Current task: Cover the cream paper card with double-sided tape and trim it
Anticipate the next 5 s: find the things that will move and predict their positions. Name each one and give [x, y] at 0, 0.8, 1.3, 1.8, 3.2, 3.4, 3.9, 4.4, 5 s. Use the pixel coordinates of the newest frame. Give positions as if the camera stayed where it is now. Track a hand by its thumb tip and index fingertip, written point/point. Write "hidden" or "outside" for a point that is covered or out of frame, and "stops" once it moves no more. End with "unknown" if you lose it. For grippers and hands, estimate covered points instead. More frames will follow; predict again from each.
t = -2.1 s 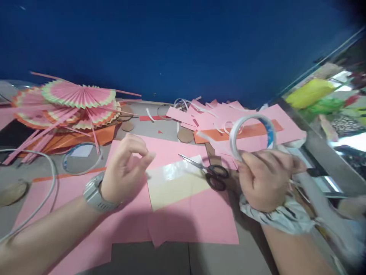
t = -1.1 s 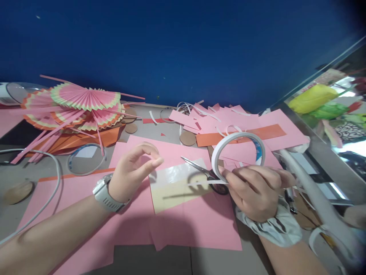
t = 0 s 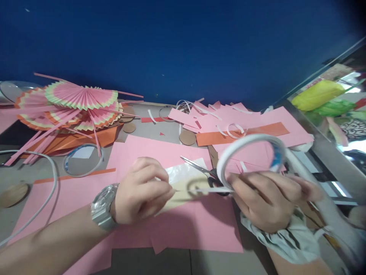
white double-sided tape roll: hidden [209, 161] [210, 163] [210, 163] [199, 162] stops
left hand: [168, 189]/[171, 195] [170, 168]/[172, 184] [170, 164]/[166, 183] [159, 176]/[155, 192] [155, 255]/[164, 199] [155, 268]/[163, 199] [154, 256]/[161, 195] [155, 261]/[161, 196] [155, 266]/[156, 198]

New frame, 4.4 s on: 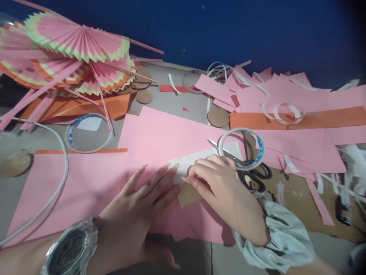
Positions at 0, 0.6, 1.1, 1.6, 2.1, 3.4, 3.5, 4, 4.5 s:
left hand: [174, 250]/[182, 184] [174, 256]/[175, 185] [176, 251]/[175, 187] [174, 249]/[175, 191] [179, 247]/[178, 185] [177, 237]/[182, 182] [178, 236]/[182, 183] [183, 241]/[180, 181] [182, 239]/[180, 181]
right hand: [187, 175]/[193, 185] [188, 174]/[194, 184] [189, 178]/[192, 183] [191, 177]/[192, 183] [191, 178]/[193, 183] [193, 177]/[193, 184] [196, 178]/[196, 184] unknown

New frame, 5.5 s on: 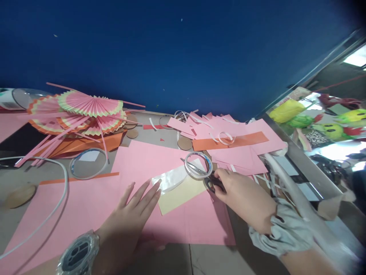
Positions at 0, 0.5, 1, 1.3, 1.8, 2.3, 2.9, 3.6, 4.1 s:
white double-sided tape roll: [198, 166] [198, 166] [198, 166] [198, 166] [207, 167] [213, 171] [211, 171] [209, 173] [209, 173]
black-handled scissors: [208, 177] [225, 173] [240, 170] [237, 172] stops
left hand: [166, 242]/[160, 194] [164, 239]/[161, 193] [163, 238]/[162, 194] [161, 235]/[161, 193] [160, 238]/[157, 193] [151, 235]/[157, 195] [155, 228]/[152, 200] [160, 244]/[159, 192] [159, 245]/[158, 193]

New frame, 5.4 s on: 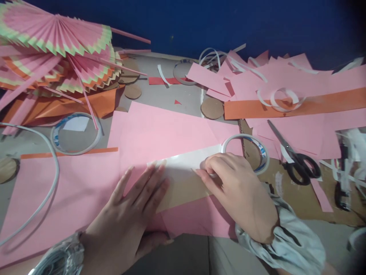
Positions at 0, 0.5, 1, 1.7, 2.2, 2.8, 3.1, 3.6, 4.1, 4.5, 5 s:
white double-sided tape roll: [245, 155] [245, 155] [245, 155] [245, 155] [245, 155] [258, 173] [254, 172] [249, 169] stops
cream paper card: [184, 177] [184, 177] [184, 177] [184, 177] [190, 174] [166, 185] [164, 181] [166, 185] stops
left hand: [172, 233]/[169, 183] [171, 234]/[168, 183] [173, 225]/[181, 180] [166, 236]/[186, 219] [190, 230]/[192, 183] [159, 220]/[166, 184] [177, 214]/[183, 172] [179, 226]/[183, 175] [178, 248]/[191, 186] [180, 248]/[181, 175] [180, 242]/[186, 180]
right hand: [199, 169]/[210, 178] [200, 169]/[208, 177] [200, 168]/[204, 174] [201, 170]/[204, 173] [214, 168]/[212, 170] [206, 175]/[211, 175] [199, 176]/[204, 181] [194, 172]/[206, 179] [195, 173]/[206, 180] [195, 172]/[205, 180] [202, 172]/[206, 173]

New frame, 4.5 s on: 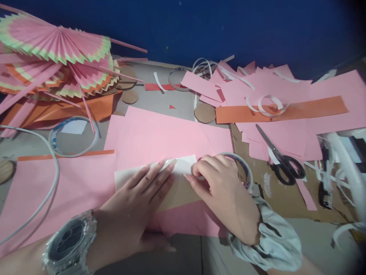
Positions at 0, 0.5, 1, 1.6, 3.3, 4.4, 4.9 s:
white double-sided tape roll: [233, 171] [233, 171] [233, 171] [233, 171] [216, 173] stops
cream paper card: [161, 186] [161, 186] [161, 186] [161, 186] [172, 228] [167, 223] [165, 226]
left hand: [173, 247]/[175, 176] [173, 242]/[179, 181] [173, 234]/[178, 181] [171, 230]/[180, 181] [199, 209]/[195, 210] [194, 178]/[190, 159] [195, 187]/[191, 159]
right hand: [189, 173]/[198, 180] [195, 173]/[198, 174] [201, 172]/[201, 171] [201, 170]/[203, 174] [207, 196]/[199, 202] [248, 158]/[245, 158] unknown

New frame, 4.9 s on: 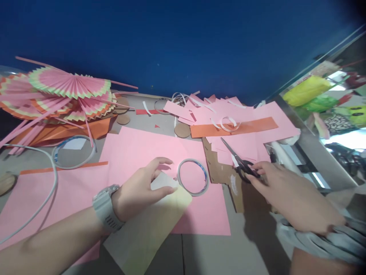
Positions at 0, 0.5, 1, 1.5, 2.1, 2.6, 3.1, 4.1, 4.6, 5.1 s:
cream paper card: [149, 223] [155, 225] [155, 223] [155, 224] [154, 224] [156, 224] [162, 218] [165, 212] [160, 215] [156, 221]
black-handled scissors: [238, 160] [243, 162] [220, 208] [221, 208] [221, 209] [217, 207] [210, 208] [209, 206] [208, 206] [206, 203]
left hand: [173, 187]/[171, 165] [176, 187]/[175, 189] [177, 185]/[167, 192] [176, 186]/[167, 192] [176, 186]/[167, 191] [176, 187]/[169, 194] [178, 186]/[172, 196] [175, 187]/[169, 197] [175, 184]/[168, 197] [175, 182]/[171, 191]

